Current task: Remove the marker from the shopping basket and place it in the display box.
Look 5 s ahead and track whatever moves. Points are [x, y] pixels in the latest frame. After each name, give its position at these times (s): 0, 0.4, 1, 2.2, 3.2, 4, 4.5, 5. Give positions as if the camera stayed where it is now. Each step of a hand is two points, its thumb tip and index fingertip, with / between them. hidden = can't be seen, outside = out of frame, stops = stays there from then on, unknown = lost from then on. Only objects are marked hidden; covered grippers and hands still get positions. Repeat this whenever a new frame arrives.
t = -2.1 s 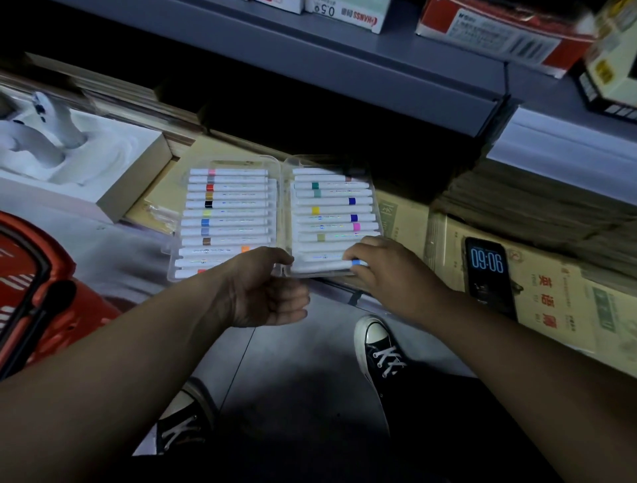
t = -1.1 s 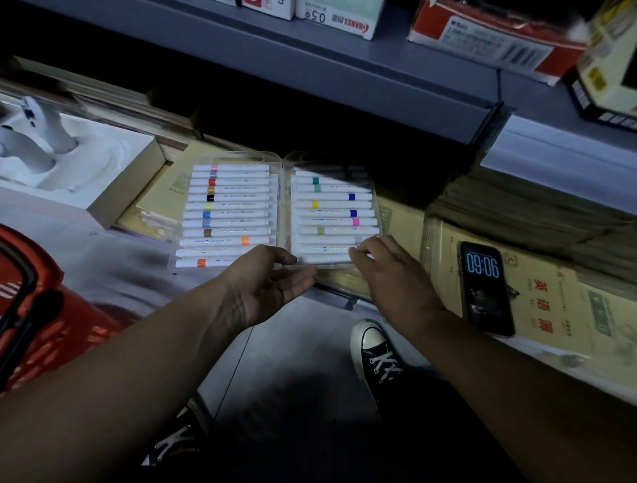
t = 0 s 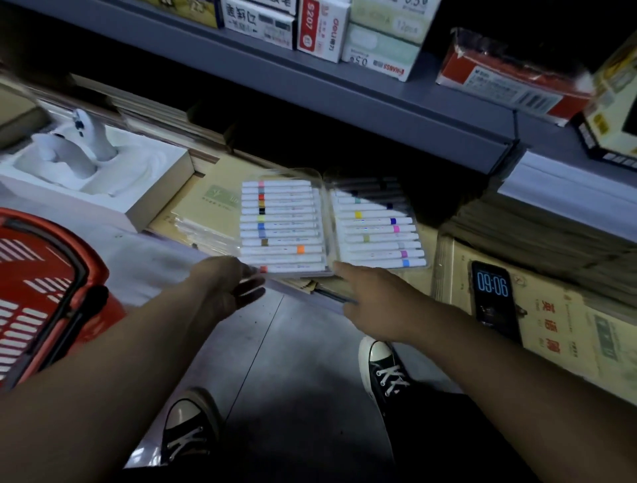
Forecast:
clear plastic marker case: [329, 225] [354, 222] stops
all-white marker: [283, 259] [283, 259] [283, 259] [317, 249] [315, 217] [312, 247] [314, 253] [310, 253]
left hand: [254, 274]/[260, 264] [275, 273]/[271, 263] [286, 273]/[277, 269] [286, 265]/[279, 273] [309, 231]/[305, 226] [274, 246]/[274, 255] [284, 253]/[272, 267] [282, 255]/[271, 268]
right hand: [349, 301]/[337, 267] [360, 274]/[348, 261] [361, 254]/[349, 247] [350, 260]/[356, 263] [320, 207]/[319, 203] [335, 240]/[330, 250] [336, 249]/[348, 249] [361, 248]/[347, 245]

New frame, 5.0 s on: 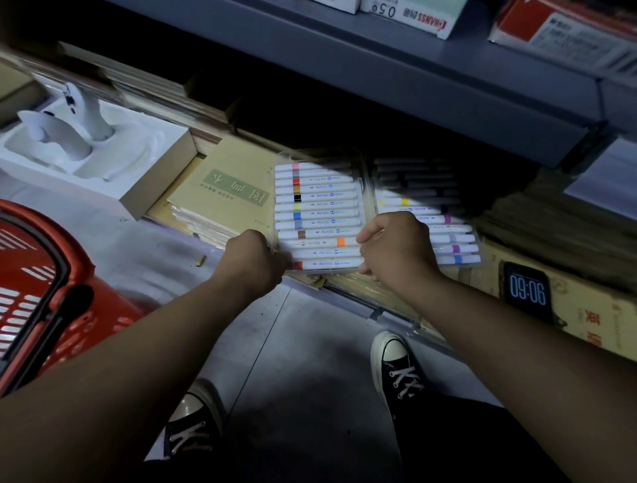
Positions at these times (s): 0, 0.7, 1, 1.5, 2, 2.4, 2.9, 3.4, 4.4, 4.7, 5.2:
clear plastic marker case: [370, 213] [370, 213] [370, 213] [370, 213] [370, 213] [370, 213] [370, 213] [369, 214] [337, 218] [322, 223] [314, 225]
white marker with orange band: [318, 242] [313, 237] [310, 220] [309, 223] [313, 238] [316, 242] [314, 242] [310, 243] [265, 261] stops
white marker with light blue band: [449, 259] [449, 259] [449, 259] [449, 259] [449, 259] [449, 259] [449, 259] [449, 259] [449, 259] [449, 259] [380, 310]
left hand: [287, 252]/[275, 266] [295, 256]/[265, 248] [317, 220]/[319, 216] [294, 214]/[277, 213] [279, 231]/[280, 246] [284, 243]/[281, 248] [283, 244]/[282, 249] [270, 250]/[276, 241] [257, 255]/[236, 241] [226, 253]/[213, 240] [281, 269]/[294, 266]
right hand: [377, 246]/[360, 243] [353, 232]/[348, 227] [332, 202]/[321, 197] [340, 222]/[339, 224] [360, 232]/[356, 236] [357, 234]/[360, 240] [358, 231]/[362, 236] [373, 233]/[362, 222] [324, 251]/[318, 222] [318, 260]/[311, 229] [395, 274]/[386, 266]

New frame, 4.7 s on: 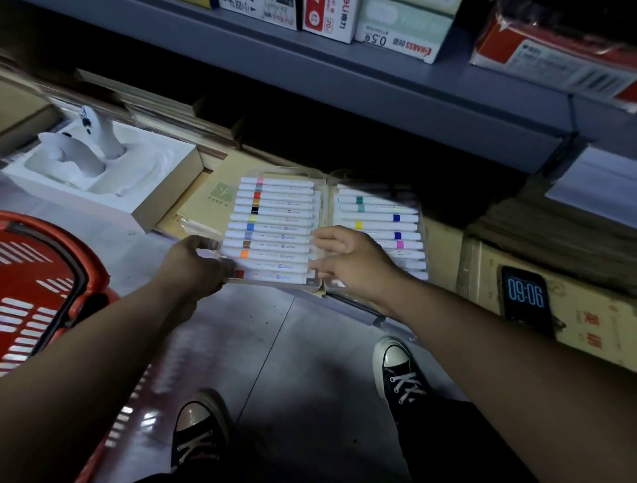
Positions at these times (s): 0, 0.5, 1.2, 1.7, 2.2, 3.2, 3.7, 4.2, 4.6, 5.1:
white marker with light blue band: [418, 277] [366, 289] [376, 291] [393, 257] [373, 275] [373, 292] stops
white marker with gray band: [404, 255] [404, 255] [404, 255] [404, 255] [404, 255] [404, 255] [404, 255] [404, 255] [375, 271] [376, 271]
left hand: [233, 261]/[221, 249] [286, 274]/[298, 272] [347, 293]/[349, 287] [349, 242]/[347, 262] [344, 277]/[349, 267] [325, 308]/[347, 283] [332, 286]/[337, 270] [343, 273]/[329, 249] [340, 271]/[339, 248] [342, 261]/[348, 264]
right hand: [321, 266]/[314, 237] [395, 278]/[386, 271] [414, 284]/[418, 278] [411, 262]/[404, 253] [416, 278]/[412, 276] [411, 296]/[422, 289] [420, 287]/[419, 283] [415, 274]/[415, 279] [417, 274]/[415, 279] [421, 277]/[414, 278]

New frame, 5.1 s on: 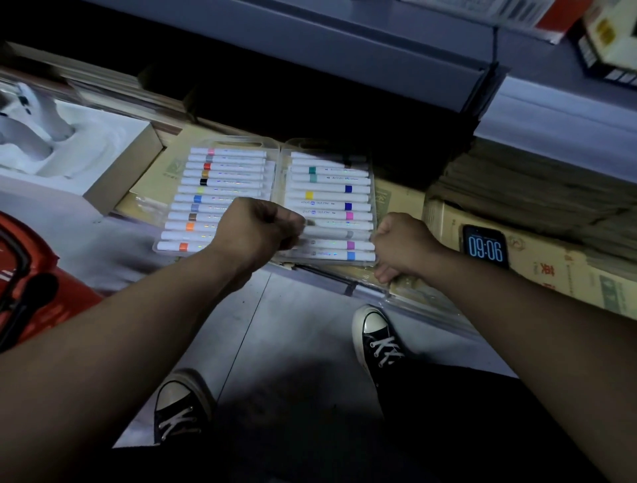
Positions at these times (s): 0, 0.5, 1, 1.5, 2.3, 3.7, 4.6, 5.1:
white marker with gray band: [332, 234] [327, 221] [330, 229] [336, 229] [338, 223] stops
white marker with olive band: [331, 224] [331, 224] [331, 224] [331, 224] [333, 222] [338, 208] [338, 218] [336, 219]
left hand: [298, 227]/[302, 229] [284, 212]/[288, 229] [288, 228]/[298, 222] [298, 257]/[309, 248] [308, 241]/[288, 197] [290, 212]/[301, 181] [297, 222]/[304, 223] [297, 214]/[301, 222]
right hand: [381, 240]/[375, 241] [362, 220]/[355, 215] [367, 226]/[362, 233] [372, 233]/[380, 235] [384, 230]/[379, 233] [318, 221]/[332, 232] [367, 218]/[370, 219] [374, 224]/[369, 222]

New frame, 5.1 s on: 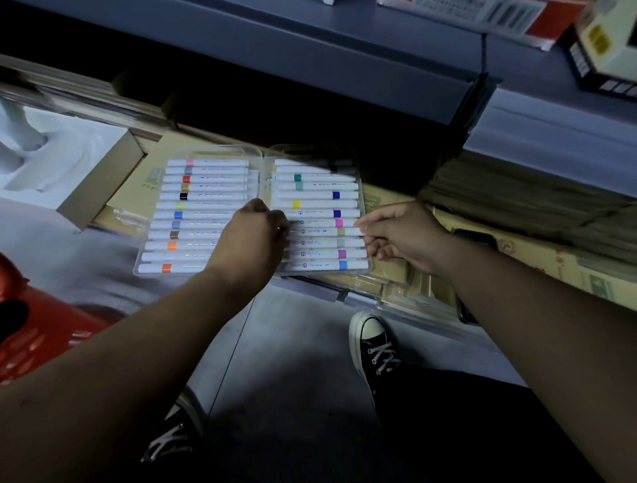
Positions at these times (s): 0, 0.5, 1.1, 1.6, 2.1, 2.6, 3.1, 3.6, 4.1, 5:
clear plastic marker case: [262, 211] [262, 211] [262, 211] [262, 211] [270, 222] stops
white marker with olive band: [323, 232] [323, 233] [322, 232] [330, 244] stops
white marker with yellow band: [315, 204] [315, 204] [315, 204] [315, 204] [315, 204] [329, 212] [300, 195] [305, 222] [316, 201] [330, 213]
left hand: [283, 226]/[288, 233] [288, 243]/[284, 256] [279, 231]/[278, 220] [278, 218]/[280, 209] [280, 228]/[285, 219] [288, 214]/[293, 208] [254, 191]/[265, 199] [262, 182]/[265, 207] [289, 214]/[293, 208] [295, 224]/[298, 216]
right hand: [364, 233]/[359, 231] [359, 236]/[368, 235] [363, 227]/[368, 232] [362, 229]/[369, 233] [363, 235]/[378, 244] [366, 238]/[377, 245] [361, 238]/[378, 236] [303, 222]/[314, 229] [345, 190]/[348, 192] [361, 212]/[374, 214]

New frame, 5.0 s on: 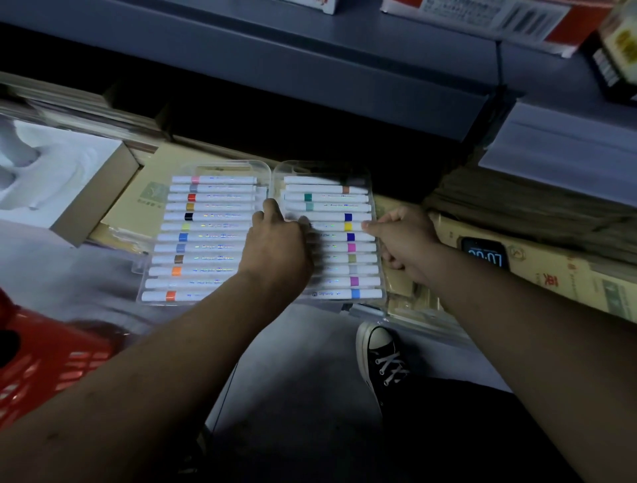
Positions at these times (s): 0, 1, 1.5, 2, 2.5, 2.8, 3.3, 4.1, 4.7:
white marker with navy band: [329, 217] [340, 215] [316, 211] [307, 239] [332, 213] [332, 210] [334, 212] [332, 216] [328, 215]
left hand: [297, 238]/[300, 228] [296, 212]/[298, 200] [282, 200]/[290, 207] [264, 220]/[270, 234] [286, 210]/[290, 205] [285, 212]/[290, 205] [295, 240]/[298, 209] [290, 232]/[288, 235] [293, 236]/[305, 215]
right hand: [365, 223]/[379, 225] [373, 221]/[376, 225] [369, 222]/[376, 227] [341, 212]/[341, 214] [374, 205]/[368, 208] [371, 207]/[367, 213] [366, 205]/[374, 214] [372, 214]/[373, 218] [356, 208]/[375, 220]

